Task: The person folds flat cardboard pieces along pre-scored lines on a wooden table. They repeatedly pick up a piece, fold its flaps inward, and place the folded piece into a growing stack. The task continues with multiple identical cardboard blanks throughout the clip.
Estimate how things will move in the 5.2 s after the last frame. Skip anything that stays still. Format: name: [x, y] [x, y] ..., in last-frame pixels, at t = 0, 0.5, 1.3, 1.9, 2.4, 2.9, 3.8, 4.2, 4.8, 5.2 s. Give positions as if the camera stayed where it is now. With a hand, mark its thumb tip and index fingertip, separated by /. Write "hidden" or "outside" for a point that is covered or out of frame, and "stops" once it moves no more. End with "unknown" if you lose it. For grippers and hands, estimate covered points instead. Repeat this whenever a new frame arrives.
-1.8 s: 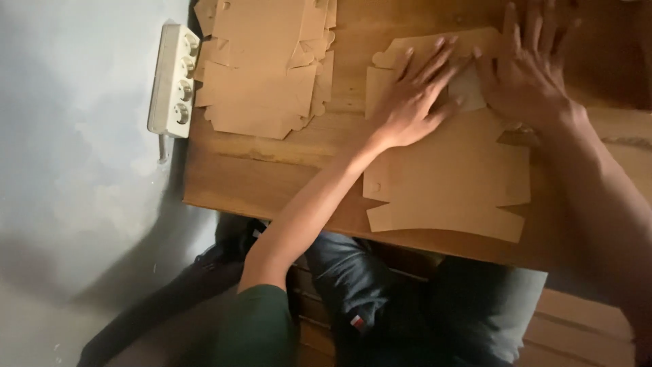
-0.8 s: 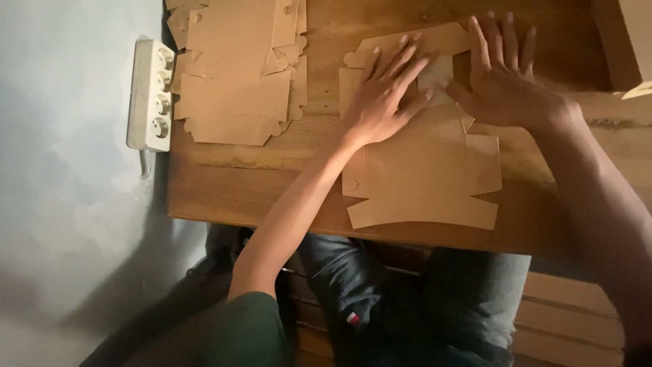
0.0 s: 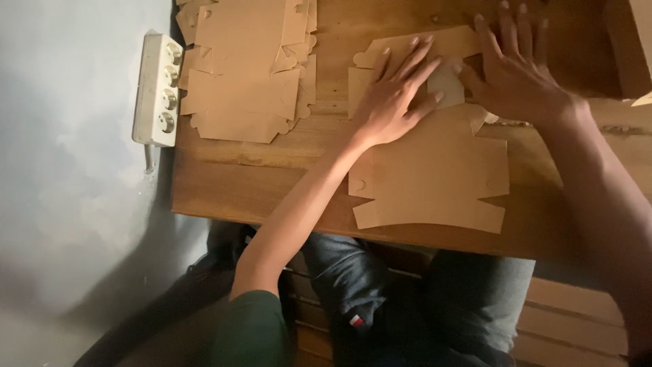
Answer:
right hand: [452, 66]/[480, 14] [454, 108]/[471, 26] [453, 71]/[479, 21] [456, 62]/[486, 11] [456, 103]/[471, 26] [459, 84]/[477, 22] [459, 77]/[476, 12] [462, 96]/[468, 41] [459, 69]/[476, 25] [455, 48]/[474, 9]

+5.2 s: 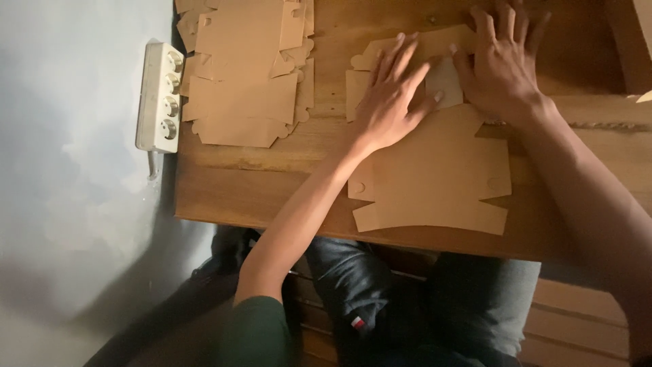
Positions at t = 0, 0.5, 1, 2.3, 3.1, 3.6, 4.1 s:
left hand: [442, 94]/[432, 63] [390, 103]/[355, 59] [367, 92]/[344, 70] [380, 106]/[368, 44] [379, 69]/[362, 29] [382, 111]/[373, 43] [381, 106]/[378, 52]
right hand: [453, 49]/[472, 10] [446, 91]/[465, 28] [445, 110]/[423, 58] [451, 126]/[406, 77] [449, 129]/[397, 91] stops

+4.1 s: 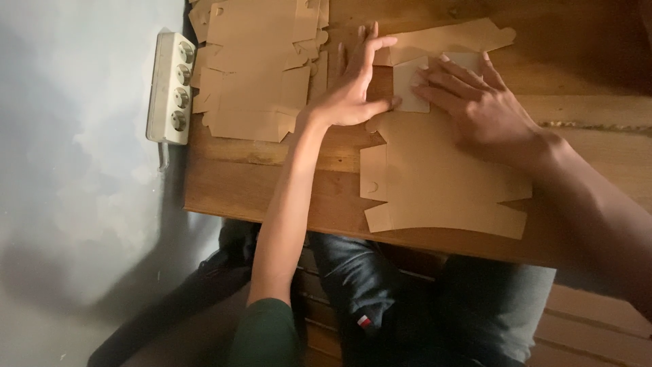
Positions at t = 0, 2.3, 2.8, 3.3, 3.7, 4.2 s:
left hand: [397, 101]/[397, 44] [407, 73]/[377, 21] [407, 77]/[379, 21] [405, 100]/[380, 18] [406, 80]/[377, 19] [405, 71]/[380, 19]

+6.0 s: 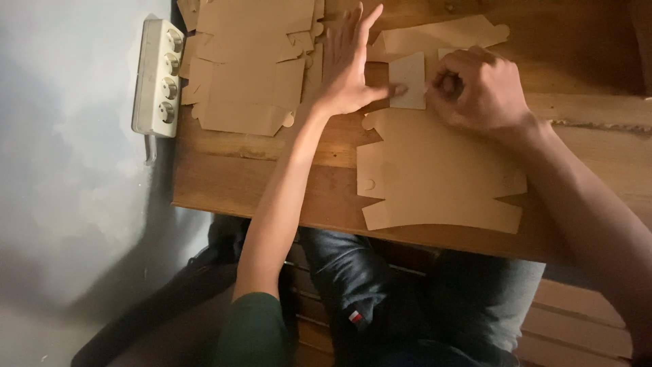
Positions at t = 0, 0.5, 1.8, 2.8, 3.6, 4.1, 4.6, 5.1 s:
brown die-cut cardboard box blank: [438, 122] [436, 120] [418, 100] [542, 76] [418, 77] [401, 100] stops
left hand: [409, 89]/[380, 8] [393, 94]/[390, 20] [378, 33]/[378, 35] [451, 98]/[413, 10] [342, 55]/[351, 10] [437, 99]/[443, 49] [451, 105]/[430, 67] [447, 107]/[429, 35]
right hand: [423, 86]/[441, 88] [419, 98]/[441, 74] [466, 45]/[459, 13] [517, 39]/[491, 46] [511, 40]/[526, 52] [467, 58]/[467, 59] [475, 76]/[494, 24] [488, 96]/[511, 46]

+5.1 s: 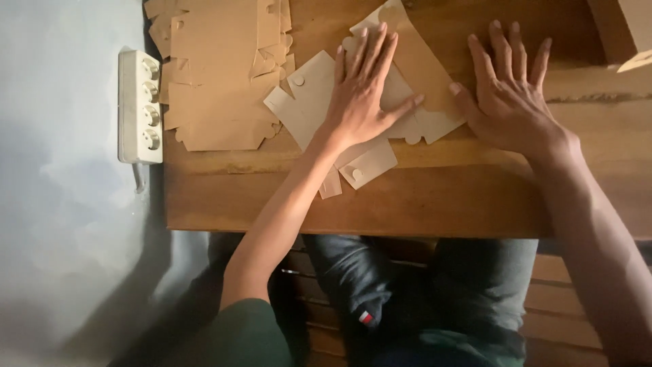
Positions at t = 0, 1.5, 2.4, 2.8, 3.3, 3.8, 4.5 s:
right hand: [454, 87]/[470, 37] [412, 29]/outside [446, 85]/[449, 34] [438, 73]/[458, 19] [412, 36]/outside [410, 32]/[426, 9] [453, 91]/[466, 42]

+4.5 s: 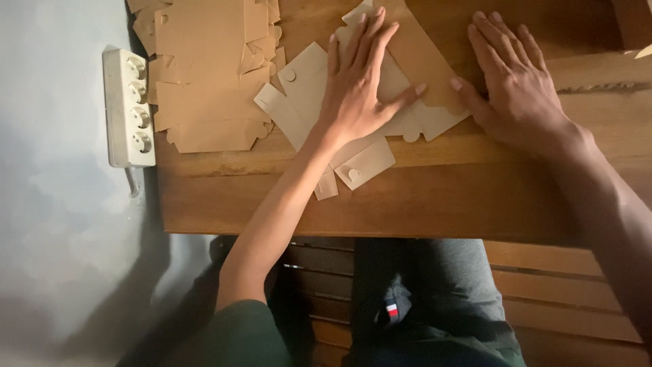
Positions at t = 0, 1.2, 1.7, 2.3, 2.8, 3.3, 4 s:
right hand: [457, 81]/[471, 25] [408, 10]/outside [438, 62]/[449, 6] [442, 57]/outside unknown

